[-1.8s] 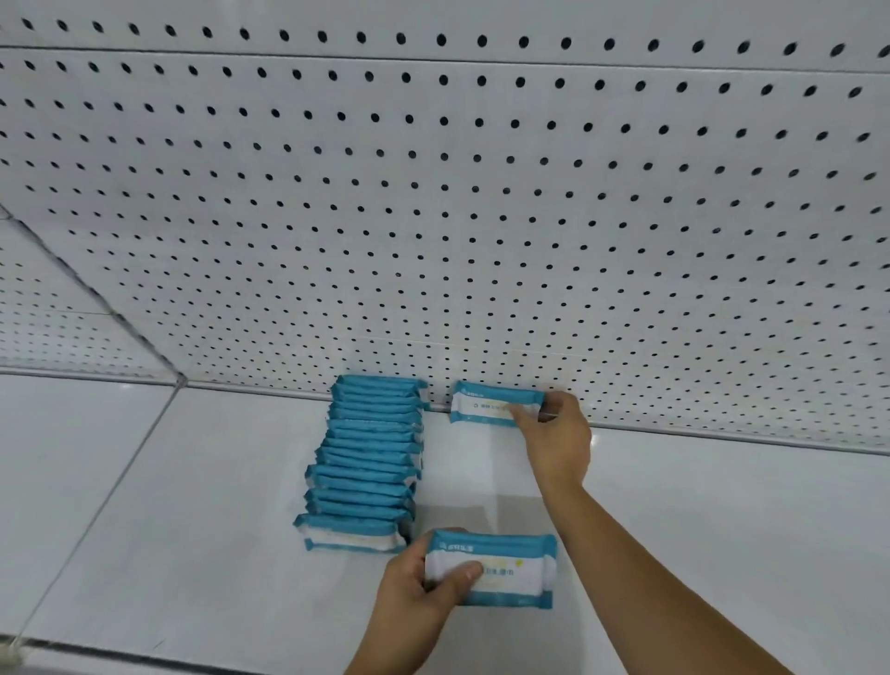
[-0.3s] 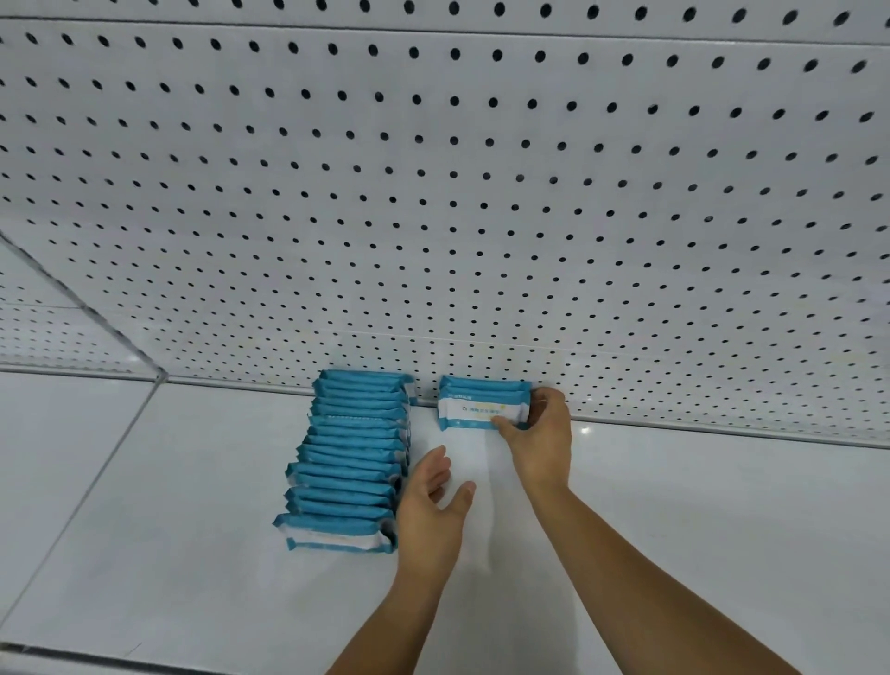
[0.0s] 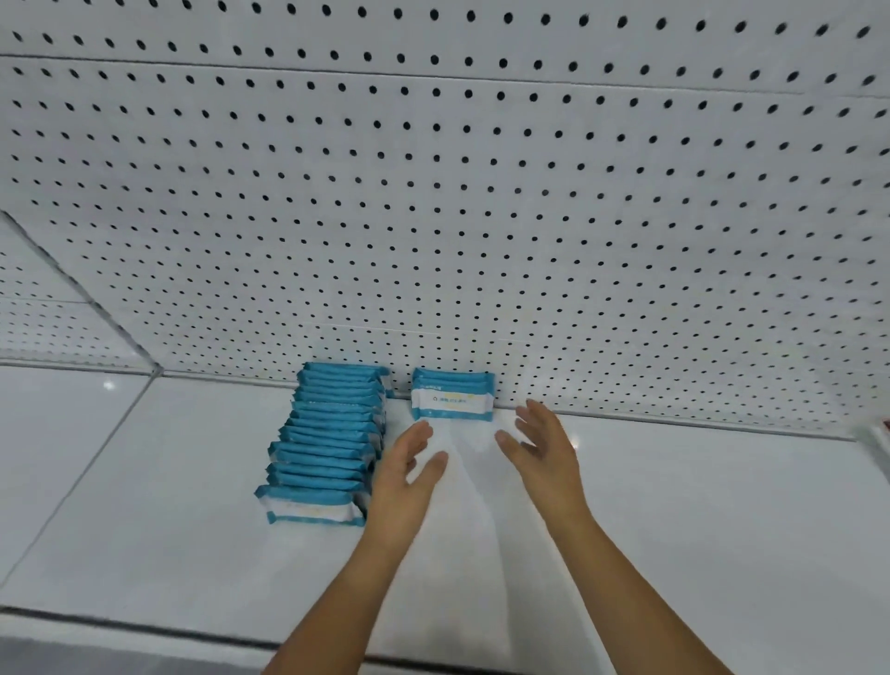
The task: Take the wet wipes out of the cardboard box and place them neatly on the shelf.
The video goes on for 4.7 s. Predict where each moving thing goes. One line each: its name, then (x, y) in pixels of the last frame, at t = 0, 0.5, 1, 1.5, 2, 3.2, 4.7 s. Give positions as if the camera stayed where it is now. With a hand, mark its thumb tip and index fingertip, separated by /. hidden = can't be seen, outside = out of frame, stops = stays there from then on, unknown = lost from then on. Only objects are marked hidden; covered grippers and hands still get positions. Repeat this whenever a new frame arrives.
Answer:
left hand: (442, 456)/(429, 424) (523, 627)/(514, 566) outside outside outside outside outside
right hand: (499, 434)/(527, 403) (603, 638)/(619, 575) outside outside outside outside outside

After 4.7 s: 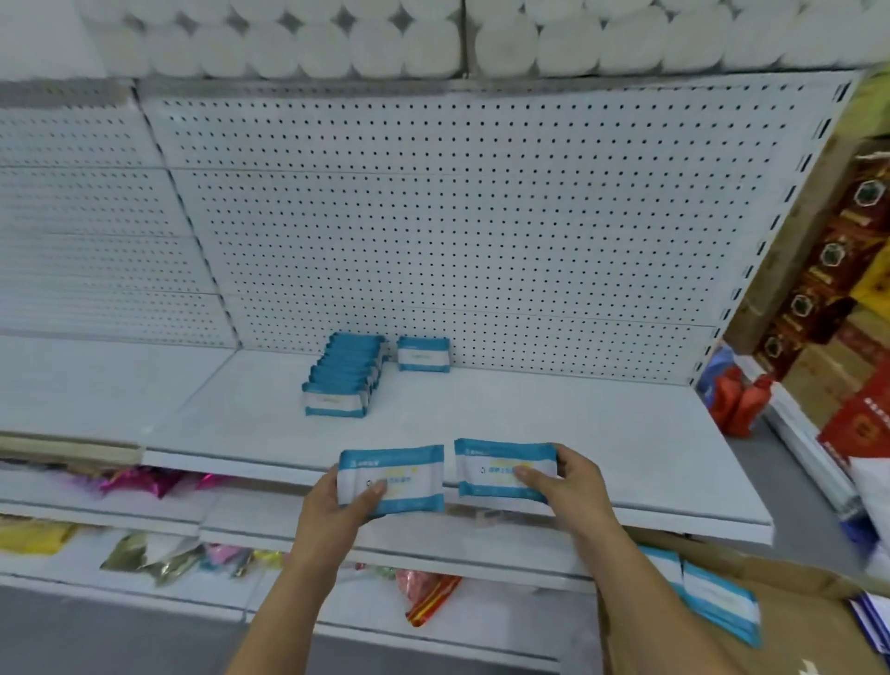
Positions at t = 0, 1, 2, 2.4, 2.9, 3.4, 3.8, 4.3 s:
teal wet wipes pack: (424, 358) (424, 358) (424, 358) (424, 358) (427, 351) (436, 350) (436, 348) (428, 330)
teal wet wipes pack: (506, 469) (421, 356) (414, 327) (414, 327) (420, 333) (431, 341) (432, 347) (428, 335)
teal wet wipes pack: (392, 479) (380, 372) (421, 363) (425, 358) (426, 362) stops
left hand: (384, 485)/(377, 471) (370, 370)/(367, 364) (408, 364)/(404, 354) (416, 368)/(392, 351) (431, 366)/(407, 346) (431, 369)/(421, 352) (431, 369)/(419, 357) (420, 357)/(402, 336)
right hand: (519, 473)/(524, 455) (431, 360)/(435, 353) (426, 363)/(431, 351) (435, 360)/(441, 349) (435, 359)/(443, 338) (442, 364)/(452, 343) (443, 363)/(449, 348) (451, 367)/(475, 350)

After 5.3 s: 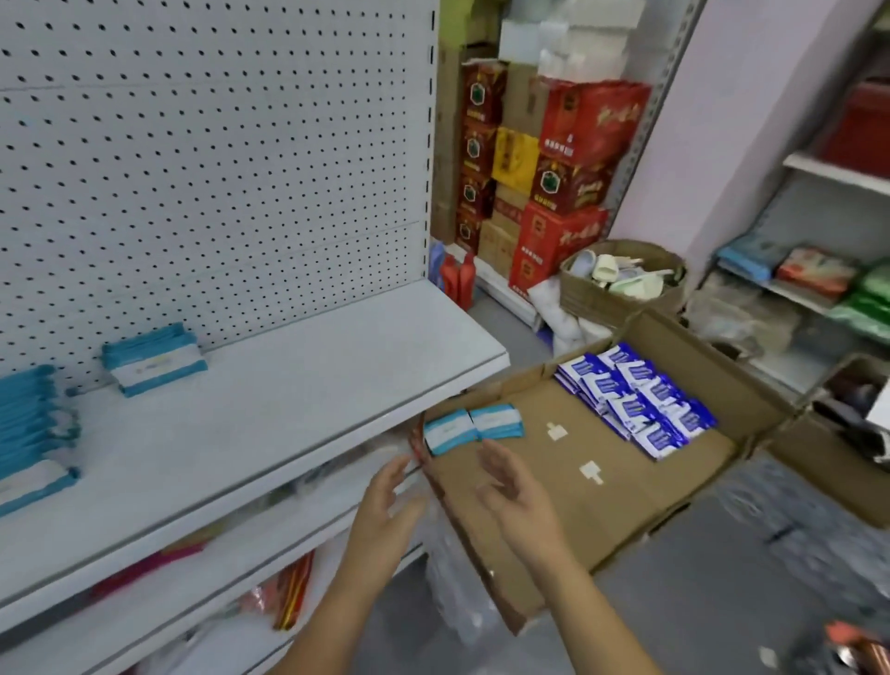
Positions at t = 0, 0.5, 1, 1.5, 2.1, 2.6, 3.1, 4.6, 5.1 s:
teal wet wipes pack: (496, 420) (496, 420) (496, 420) (499, 418) (529, 426) (520, 414) (343, 455) (158, 367) (156, 358)
teal wet wipes pack: (449, 431) (449, 431) (449, 431) (458, 429) (458, 442) (454, 448) (241, 567) (140, 423) (176, 406)
left hand: (429, 488)/(411, 454) (515, 492)/(497, 466) (466, 434)/(458, 439) (463, 429)/(429, 440) (463, 440)/(447, 460) (458, 449)/(450, 455) (235, 568)/(216, 577) (120, 417)/(111, 413) (153, 403)/(147, 395)
right hand: (477, 489)/(482, 445) (566, 485)/(562, 453) (539, 435)/(537, 419) (501, 418)/(513, 413) (538, 426)/(543, 419) (534, 411)/(528, 403) (361, 450)/(361, 436) (178, 361)/(188, 339) (176, 402)/(172, 383)

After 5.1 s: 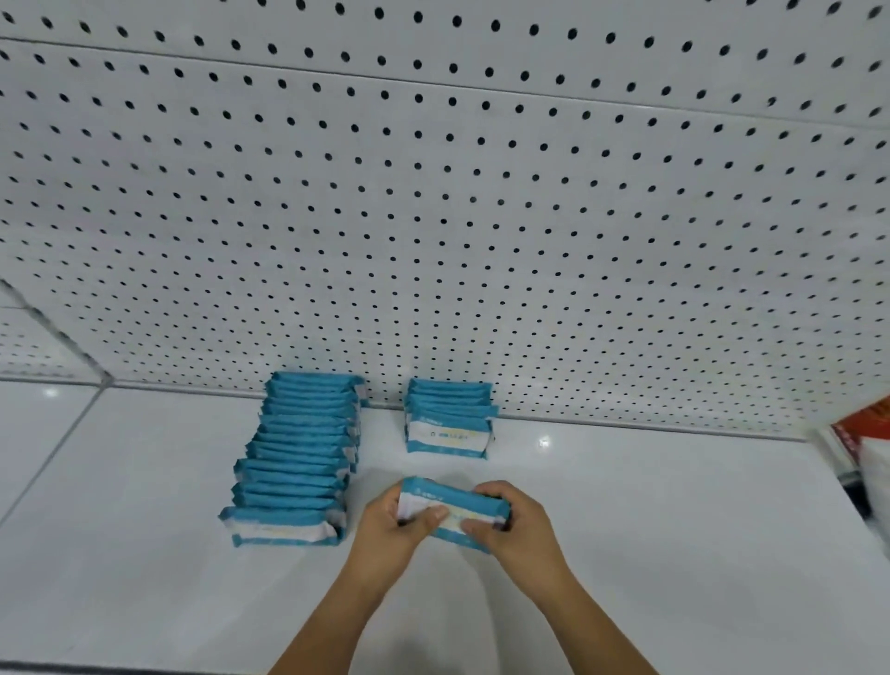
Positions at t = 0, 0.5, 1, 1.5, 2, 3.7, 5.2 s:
teal wet wipes pack: (453, 512) (452, 448) (449, 443) (450, 440) (449, 428) stops
left hand: (439, 512)/(436, 496) (445, 450)/(420, 433) (455, 442)/(415, 405) (452, 440)/(420, 416) (464, 491)/(435, 457) outside outside
right hand: (462, 528)/(469, 501) (465, 451)/(484, 428) (457, 446)/(485, 398) (459, 438)/(482, 403) (514, 501)/(540, 449) outside outside

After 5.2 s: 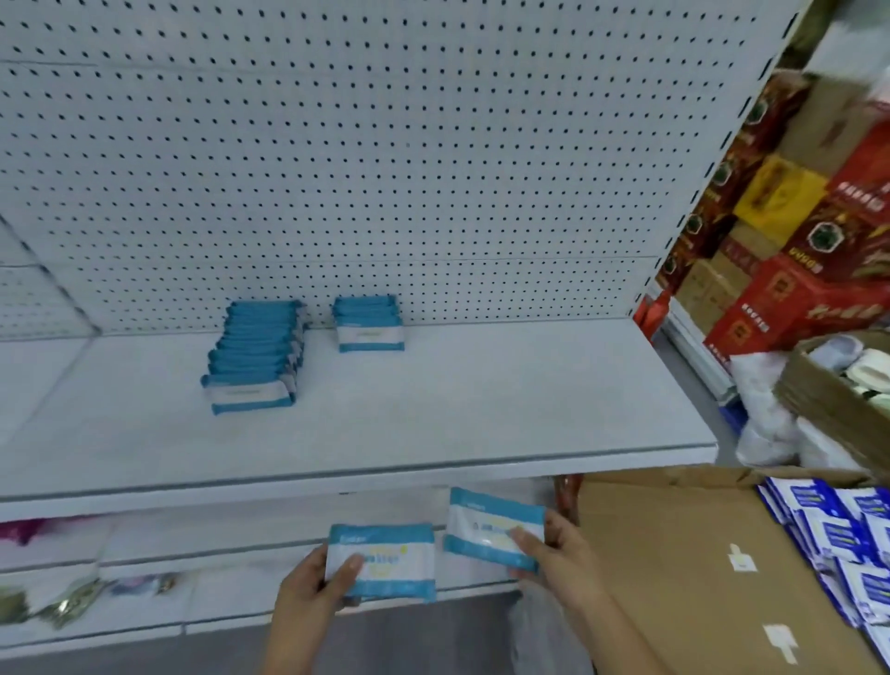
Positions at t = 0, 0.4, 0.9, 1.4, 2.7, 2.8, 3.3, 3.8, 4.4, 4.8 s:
teal wet wipes pack: (494, 529) (414, 438) (371, 351) (365, 332) (370, 330) (370, 330) hidden hidden hidden hidden
teal wet wipes pack: (381, 562) (314, 472) (334, 396) (350, 362) (372, 344) stops
left hand: (357, 565)/(356, 555) (292, 468)/(288, 463) (315, 402)/(309, 394) (338, 374)/(329, 364) (371, 346)/(347, 314) (373, 343)/(337, 317) (372, 388)/(357, 358) (550, 546)/(551, 498) outside outside
right hand: (511, 539)/(514, 528) (431, 435)/(438, 422) (384, 353)/(391, 343) (382, 334)/(395, 315) (375, 344)/(396, 307) (375, 343)/(396, 307) (421, 388)/(437, 353) (630, 588)/(652, 543) outside outside

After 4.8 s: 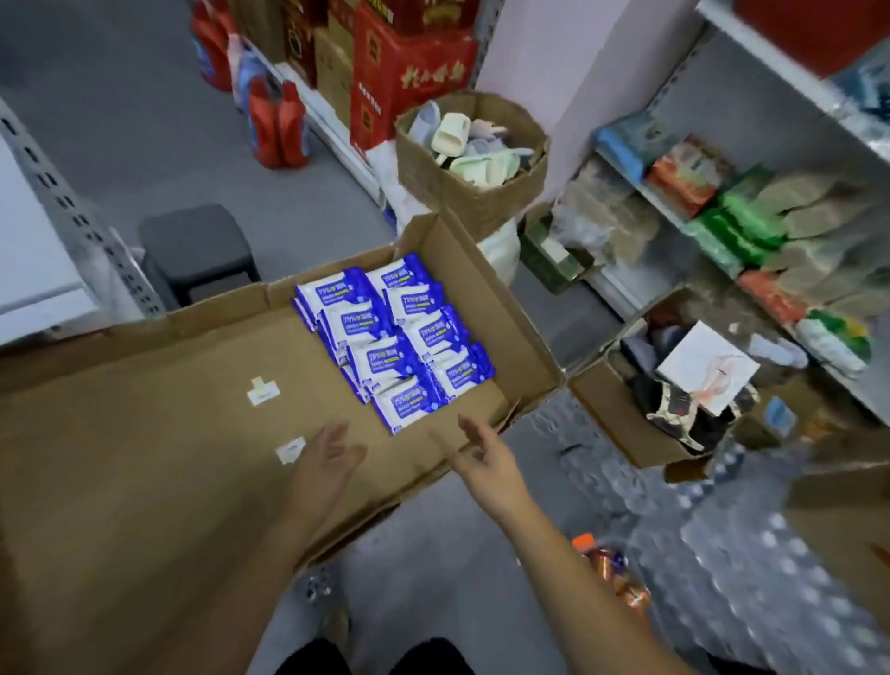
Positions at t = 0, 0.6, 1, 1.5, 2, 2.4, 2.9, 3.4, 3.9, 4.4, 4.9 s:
dark blue alcohol wipes pack: (460, 370) (461, 367) (456, 380) (401, 394) (114, 650) outside outside outside outside outside outside
dark blue alcohol wipes pack: (407, 402) (414, 394) (402, 404) (308, 466) outside outside outside outside outside outside outside
left hand: (369, 448)/(351, 429) (417, 396)/(389, 397) (399, 407)/(384, 409) (305, 475)/(297, 479) outside outside unknown
right hand: (448, 457)/(458, 421) (466, 377)/(476, 357) (447, 380)/(465, 376) (406, 389)/(405, 380) (137, 632)/(141, 602) outside outside outside outside outside outside

